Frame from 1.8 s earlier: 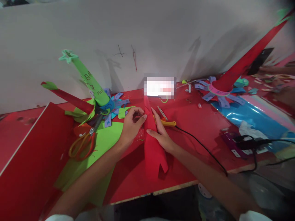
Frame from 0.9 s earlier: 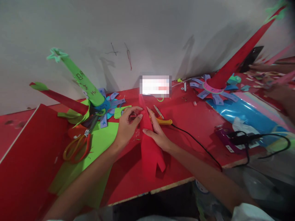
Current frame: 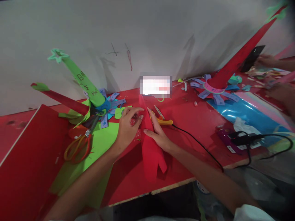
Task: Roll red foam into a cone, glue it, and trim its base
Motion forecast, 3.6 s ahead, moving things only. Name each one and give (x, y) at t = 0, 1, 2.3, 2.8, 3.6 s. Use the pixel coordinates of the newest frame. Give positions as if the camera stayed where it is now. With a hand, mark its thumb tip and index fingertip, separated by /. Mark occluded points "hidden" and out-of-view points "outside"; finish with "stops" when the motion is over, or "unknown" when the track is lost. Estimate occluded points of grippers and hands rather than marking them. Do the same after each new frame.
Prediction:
red foam cone: (150, 141) (151, 141) (149, 141) (150, 142) (137, 139)
yellow hot glue gun: (163, 122) (163, 122) (163, 122) (163, 122) (155, 120)
left hand: (141, 115)/(144, 111) (142, 115)/(144, 113) (141, 114)/(138, 107) (150, 121)/(149, 115) (132, 112)/(141, 115)

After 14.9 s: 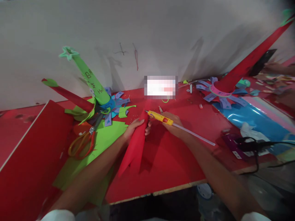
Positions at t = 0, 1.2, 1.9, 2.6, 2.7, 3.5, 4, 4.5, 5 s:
red foam cone: (137, 142) (138, 142) (138, 142) (138, 142) (139, 142) (138, 141) (143, 138) (147, 134) (150, 132)
yellow hot glue gun: (161, 118) (162, 119) (162, 118) (168, 113) (168, 112) (155, 119) (159, 119) stops
left hand: (146, 120)/(149, 122) (147, 121)/(149, 125) (147, 121)/(149, 124) (145, 120)/(151, 117) (145, 119)/(150, 117) (141, 114)/(149, 114) (141, 116)/(143, 112) (142, 116)/(144, 112) (144, 118)/(145, 114)
right hand: (160, 119)/(157, 119) (160, 120)/(158, 121) (162, 120)/(159, 121) (163, 116)/(161, 115) (163, 115)/(162, 112) (164, 119)/(160, 116) (147, 131)/(147, 129) (147, 132)/(148, 112) (151, 127)/(149, 111)

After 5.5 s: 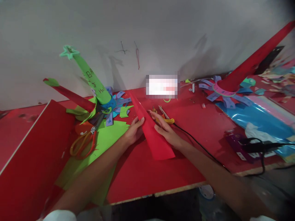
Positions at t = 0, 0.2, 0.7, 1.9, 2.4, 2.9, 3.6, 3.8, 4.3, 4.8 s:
red foam cone: (152, 130) (143, 128) (142, 130) (144, 133) (145, 134) stops
yellow hot glue gun: (163, 120) (163, 120) (156, 118) (158, 119) (159, 118) (160, 117) (158, 118) stops
left hand: (145, 118)/(148, 115) (139, 112)/(147, 112) (139, 111)/(149, 113) (144, 113)/(151, 121) (145, 115)/(149, 116) (147, 118)/(149, 114) (151, 123)/(151, 115) stops
right hand: (154, 125)/(150, 112) (163, 116)/(157, 114) (165, 123)/(160, 116) (160, 125)/(158, 118) (160, 123)/(159, 117) (160, 122)/(159, 117) (159, 124)/(158, 117) (158, 123)/(158, 120) (159, 124)/(161, 124) (158, 124)/(161, 125)

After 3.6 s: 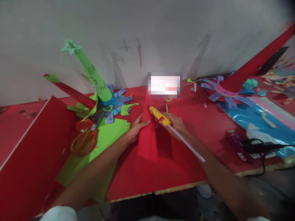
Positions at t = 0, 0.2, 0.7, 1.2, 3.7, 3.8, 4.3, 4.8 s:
left hand: (152, 121)/(152, 113) (152, 121)/(152, 114) (152, 122)/(151, 114) (153, 122)/(153, 115) (146, 113)/(152, 116) (147, 114)/(152, 115) (148, 116)/(151, 114) (151, 118)/(151, 115)
right hand: (160, 122)/(159, 116) (159, 122)/(159, 119) (160, 123)/(162, 123) (159, 123)/(162, 124) (158, 123)/(160, 123) stops

